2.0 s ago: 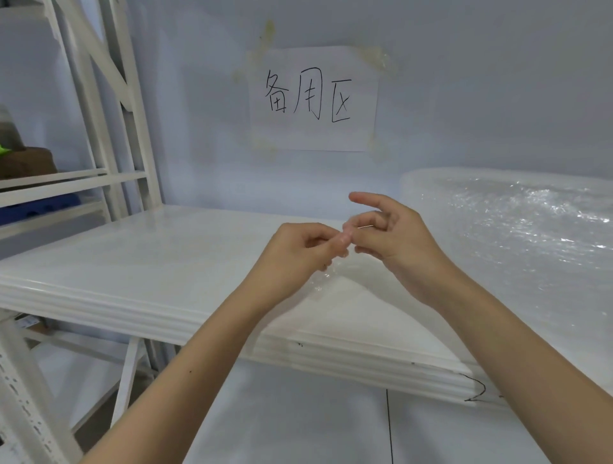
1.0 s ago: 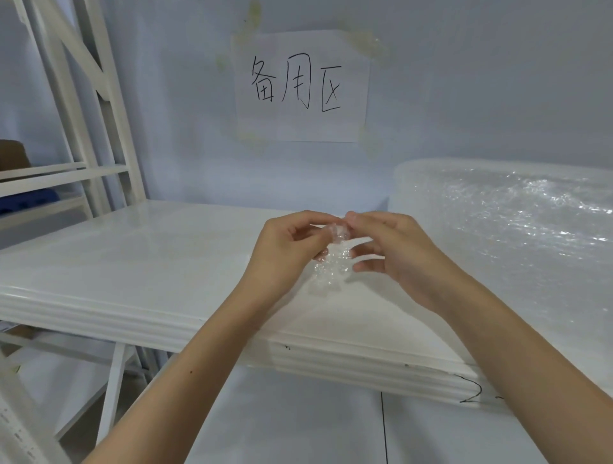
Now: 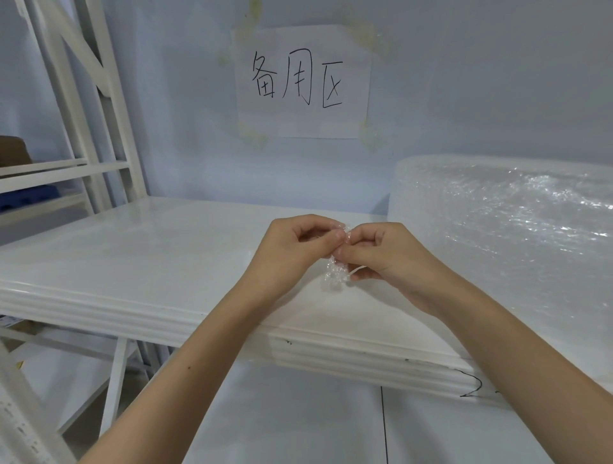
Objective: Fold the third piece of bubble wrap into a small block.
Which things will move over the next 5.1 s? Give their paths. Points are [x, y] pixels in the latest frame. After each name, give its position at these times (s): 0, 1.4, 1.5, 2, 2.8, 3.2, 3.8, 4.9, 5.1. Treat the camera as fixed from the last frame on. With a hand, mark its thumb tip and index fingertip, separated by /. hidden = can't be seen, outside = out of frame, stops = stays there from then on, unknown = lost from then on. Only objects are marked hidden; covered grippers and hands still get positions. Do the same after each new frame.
small clear bubble wrap piece: hidden hidden hidden [291, 268] [291, 268] [296, 269] [294, 253] [318, 231] [318, 232]
left hand: [337, 234]/[343, 233] [325, 227]/[330, 224] [326, 224]/[331, 218] [264, 210]/[272, 204] [257, 225]/[269, 218] [300, 271]/[300, 262] [284, 216]/[289, 227] [305, 204]/[313, 207] [301, 205]/[309, 204]
right hand: [333, 253]/[335, 257] [332, 250]/[332, 254] [333, 248]/[333, 253] [331, 250]/[333, 254] [331, 241]/[334, 230] [349, 220]/[339, 222] [321, 214]/[314, 218] [314, 220]/[304, 231] [323, 210]/[309, 231]

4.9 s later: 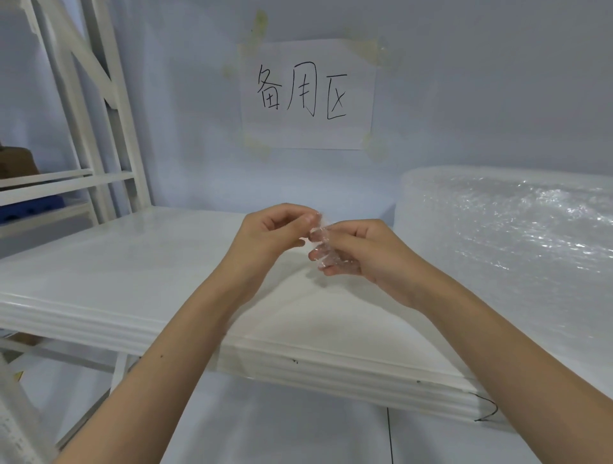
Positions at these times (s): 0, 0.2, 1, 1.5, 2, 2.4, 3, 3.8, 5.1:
small clear bubble wrap piece: [325, 245] [324, 246] [313, 251] [319, 256] [317, 257] [316, 261] [314, 265] [300, 264] [290, 276]
left hand: [312, 217]/[320, 221] [307, 219]/[315, 217] [311, 229]/[313, 211] [317, 231]/[319, 213] [307, 223]/[316, 234] [309, 223]/[319, 235] [311, 233]/[319, 237] [275, 219]/[276, 220] [253, 231]/[265, 225]
right hand: [321, 234]/[310, 245] [330, 224]/[315, 245] [313, 246]/[311, 257] [315, 253]/[314, 254] [313, 239]/[311, 252] [315, 241]/[315, 249] [320, 230]/[318, 239] [310, 238]/[308, 244] [343, 250]/[342, 249]

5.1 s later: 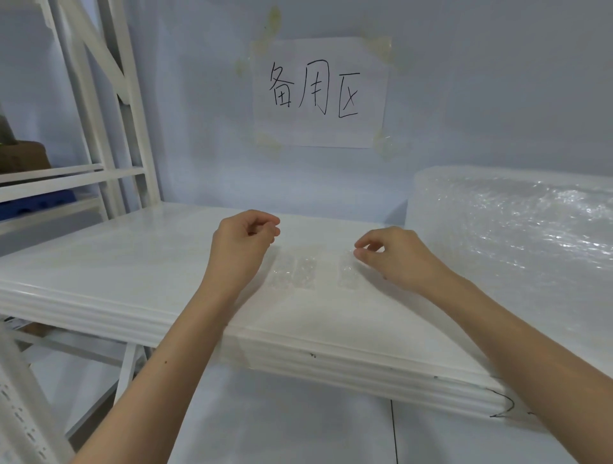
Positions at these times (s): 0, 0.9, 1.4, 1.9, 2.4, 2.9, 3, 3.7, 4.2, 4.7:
small clear bubble wrap piece: [350, 272] [340, 273] [336, 272] [333, 272] [335, 268] [338, 270] [336, 271] [330, 272] [323, 272] [318, 273]
left hand: [268, 227]/[280, 221] [280, 260]/[285, 251] [272, 258]/[281, 247] [269, 256]/[281, 246] [268, 253]/[281, 246] [267, 252]/[281, 248] [267, 252]/[281, 249] [270, 251]/[281, 247] [263, 247]/[278, 242] [264, 246]/[278, 243]
right hand: [356, 247]/[354, 247] [335, 276]/[328, 268] [328, 282]/[335, 278] [335, 268]/[337, 277] [350, 257]/[342, 264] [364, 260]/[357, 273] [362, 263]/[355, 275] [345, 262]/[341, 274] [330, 266]/[314, 255] [314, 276]/[313, 271]

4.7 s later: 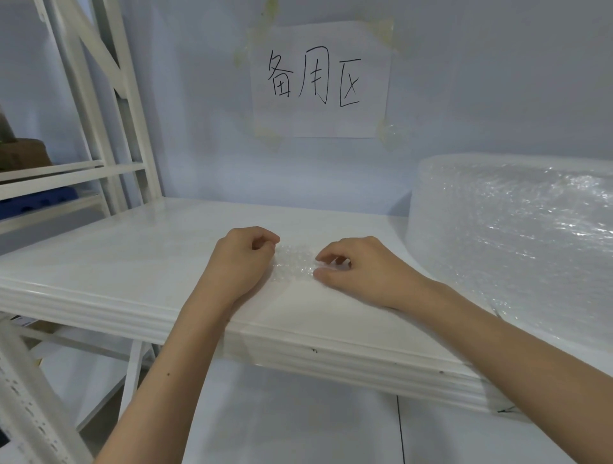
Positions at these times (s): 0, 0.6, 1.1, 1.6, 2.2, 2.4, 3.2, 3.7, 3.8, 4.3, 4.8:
left hand: [265, 240]/[279, 237] [302, 247]/[315, 235] [308, 257]/[320, 261] [319, 273]/[333, 280] [316, 264]/[333, 272] [317, 268]/[332, 277] [271, 228]/[287, 224] [267, 246]/[280, 248] [267, 243]/[280, 239] stops
right hand: [316, 269]/[314, 265] [328, 262]/[324, 272] [334, 256]/[330, 267] [338, 259]/[331, 270] [336, 275]/[330, 282] [340, 262]/[333, 272] [327, 268]/[320, 265] [328, 263]/[337, 268] [328, 264]/[330, 271] [325, 267]/[320, 258] [332, 267]/[339, 269]

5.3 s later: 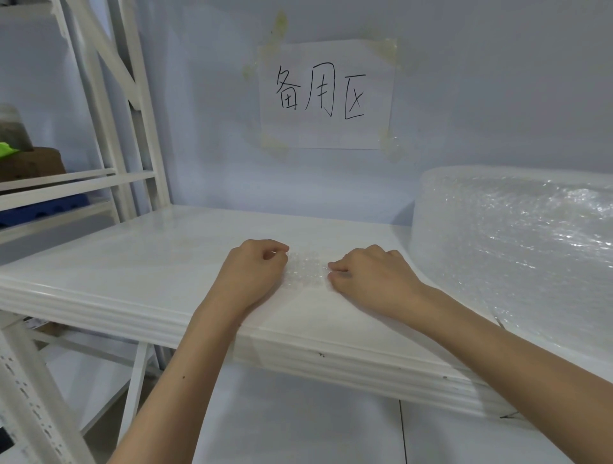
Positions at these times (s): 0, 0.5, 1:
right hand: [338, 270]/[341, 279] [340, 267]/[351, 289] [326, 269]/[323, 258]

